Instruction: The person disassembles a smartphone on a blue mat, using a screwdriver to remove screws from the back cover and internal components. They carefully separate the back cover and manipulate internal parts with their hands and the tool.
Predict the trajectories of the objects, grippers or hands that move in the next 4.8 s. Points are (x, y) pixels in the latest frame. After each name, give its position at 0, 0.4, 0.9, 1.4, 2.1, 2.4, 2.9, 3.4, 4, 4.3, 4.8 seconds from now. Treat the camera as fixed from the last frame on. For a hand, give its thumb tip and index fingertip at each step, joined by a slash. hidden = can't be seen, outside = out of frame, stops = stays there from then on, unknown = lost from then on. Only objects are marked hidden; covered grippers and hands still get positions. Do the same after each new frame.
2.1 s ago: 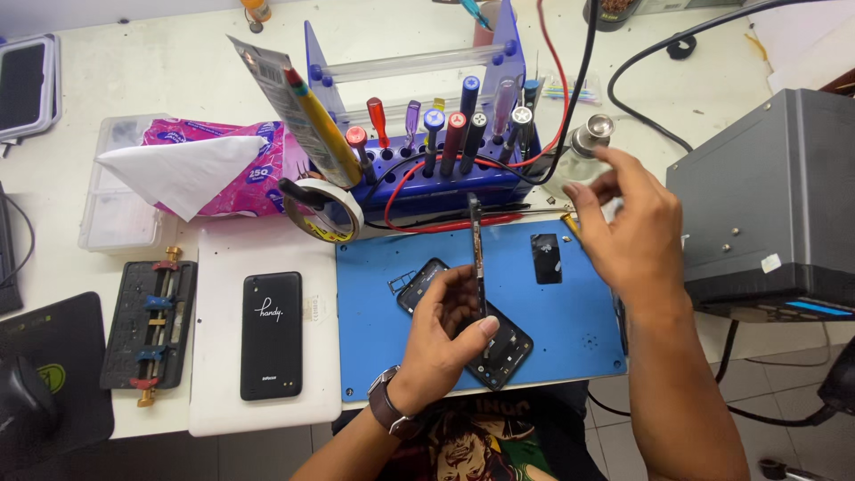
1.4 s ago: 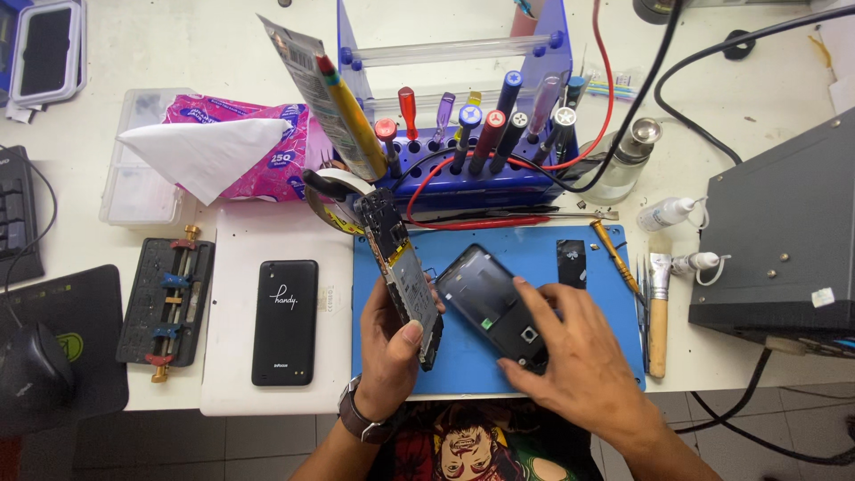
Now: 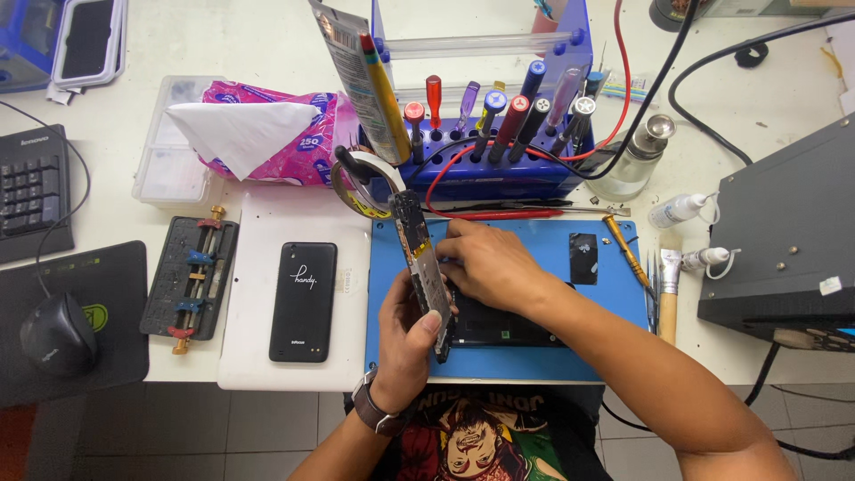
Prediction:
opened smartphone body with exposed battery: (425, 271) (411, 271) (410, 275) (416, 279) (400, 290) (394, 294) (400, 290) (435, 288) (509, 272) (513, 295) (519, 317)
black phone back cover: (505, 322) (505, 322) (512, 315) (539, 251) (477, 253) (462, 255) (466, 241) stops
small SIM card tray: hidden (470, 271) hidden hidden hidden (465, 244) stops
left hand: (435, 313)/(438, 273) (426, 311)/(433, 277) (426, 316)/(427, 278) (429, 322)/(431, 281) (417, 340)/(417, 287) (413, 344)/(417, 293) (417, 334)/(420, 294) (420, 325)/(453, 299) (493, 274)/(484, 264) (504, 305)/(498, 264) (499, 358)/(499, 286)
right hand: (440, 269)/(440, 263) (483, 275)/(484, 271) (521, 361)/(506, 280) (542, 295)/(548, 236) (487, 296)/(486, 242) (471, 290)/(465, 239) (458, 291)/(462, 285) (479, 277)/(478, 229) (534, 286)/(560, 233) (553, 289)/(557, 248) (543, 339)/(559, 276)

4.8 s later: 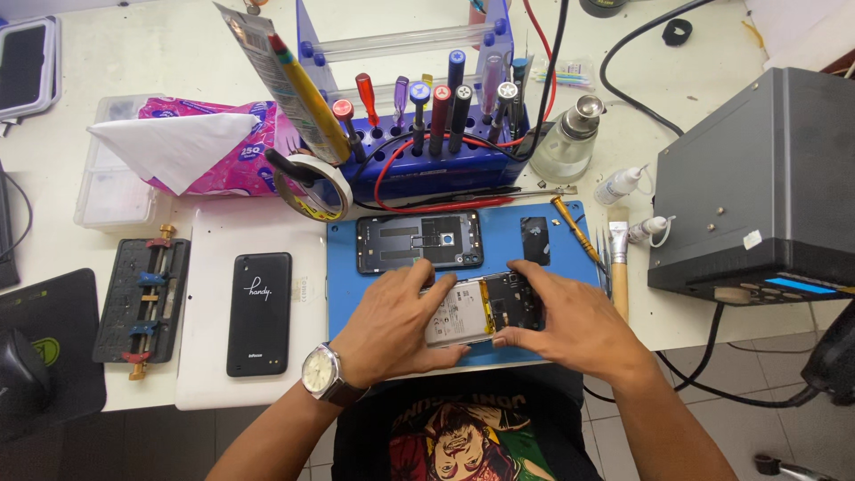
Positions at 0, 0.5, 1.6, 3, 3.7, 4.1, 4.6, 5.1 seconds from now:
gold precision screwdriver: (578, 234) (577, 229) (564, 265) (538, 248) (537, 248) (533, 252) (524, 256) (518, 260)
left hand: (458, 351)/(452, 281) (479, 343)/(476, 280) (479, 341)/(479, 294) (480, 338)/(482, 289) (476, 321)/(475, 288) (468, 311)/(476, 285) (455, 302)/(479, 272) (461, 301)/(476, 280)
right hand: (497, 327)/(509, 265) (565, 264)/(579, 241) (539, 275)/(535, 272) (515, 254)/(561, 208) (515, 254)/(562, 210) (510, 255)/(555, 213) (502, 263)/(536, 223) (504, 263)/(520, 229)

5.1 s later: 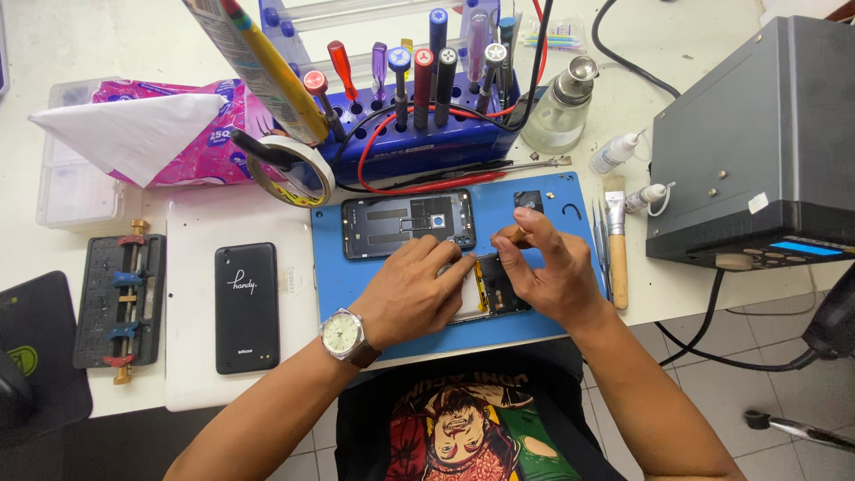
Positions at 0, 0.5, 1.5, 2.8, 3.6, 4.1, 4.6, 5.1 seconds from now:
left hand: (457, 282)/(472, 259) (483, 299)/(487, 275) (481, 281)/(481, 274) (491, 309)/(487, 298) (469, 248)/(478, 240) (446, 214)/(457, 221) (450, 220)/(459, 224) (461, 230)/(468, 230)
right hand: (500, 241)/(516, 203) (505, 238)/(512, 199) (514, 235)/(525, 196) (510, 237)/(529, 198) (517, 237)/(534, 197) (514, 237)/(534, 199) (524, 236)/(542, 198) (518, 240)/(536, 202)

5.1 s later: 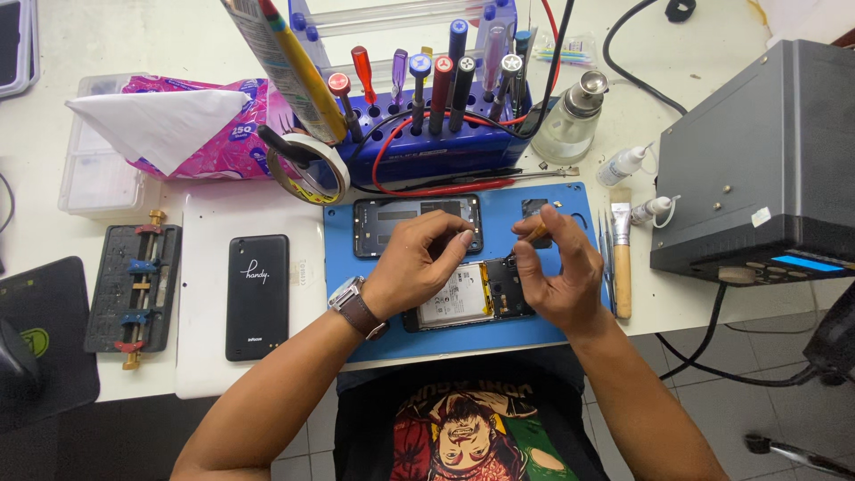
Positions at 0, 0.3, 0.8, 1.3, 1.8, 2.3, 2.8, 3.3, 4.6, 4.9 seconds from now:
gold precision screwdriver: (532, 238) (525, 235) (527, 236) (529, 227) (538, 229) (537, 230) (525, 230) (520, 231) (489, 243) (492, 241)
left hand: (469, 231)/(475, 231) (470, 236)/(478, 233) (473, 242)/(481, 239) (476, 249)/(485, 244) (486, 260)/(487, 248) (488, 258)/(484, 256) (468, 235)/(481, 232) (469, 248)/(482, 238) (491, 253)/(493, 252) (492, 257)/(497, 251)
right hand: (524, 243)/(543, 206) (518, 244)/(537, 207) (514, 245)/(538, 205) (515, 240)/(540, 197) (530, 234)/(576, 185) (529, 233)/(580, 189) (518, 234)/(556, 191) (510, 236)/(539, 194) (483, 242)/(483, 218) (488, 232)/(483, 214)

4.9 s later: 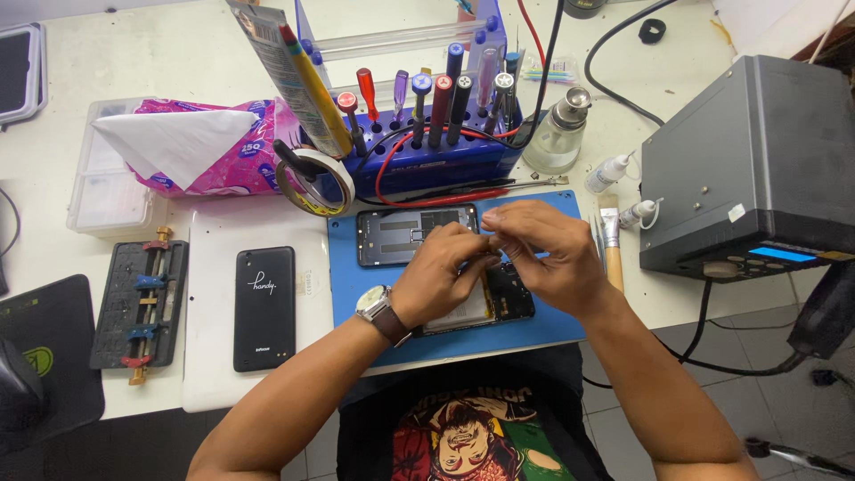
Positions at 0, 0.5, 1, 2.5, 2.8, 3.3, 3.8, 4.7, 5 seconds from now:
left hand: (492, 261)/(497, 256) (489, 261)/(482, 263) (492, 262)/(492, 262) (477, 300)/(466, 229) stops

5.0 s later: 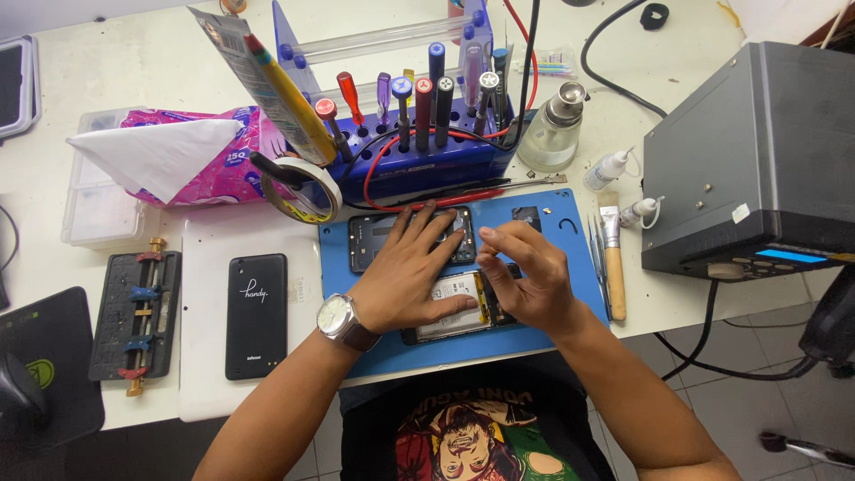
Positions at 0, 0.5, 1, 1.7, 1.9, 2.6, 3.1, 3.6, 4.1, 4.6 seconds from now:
gold precision screwdriver: (482, 251) (496, 243) (489, 244) (493, 247) (500, 243) (517, 234) (549, 249) (545, 254) (534, 257) (528, 258)
left hand: (474, 305)/(462, 234) (474, 304)/(462, 234) (474, 306)/(462, 234) (477, 307)/(464, 235) (480, 303)/(472, 248) (487, 300)/(476, 256) (496, 310)/(492, 263) (501, 331)/(505, 278) stops
right hand: (483, 257)/(480, 225) (490, 253)/(489, 220) (483, 254)/(487, 213) (493, 246)/(496, 209) (503, 239)/(508, 205) (520, 227)/(531, 194) (548, 244)/(561, 212) (546, 251)/(556, 223) (524, 262)/(535, 237) (521, 264)/(530, 237)

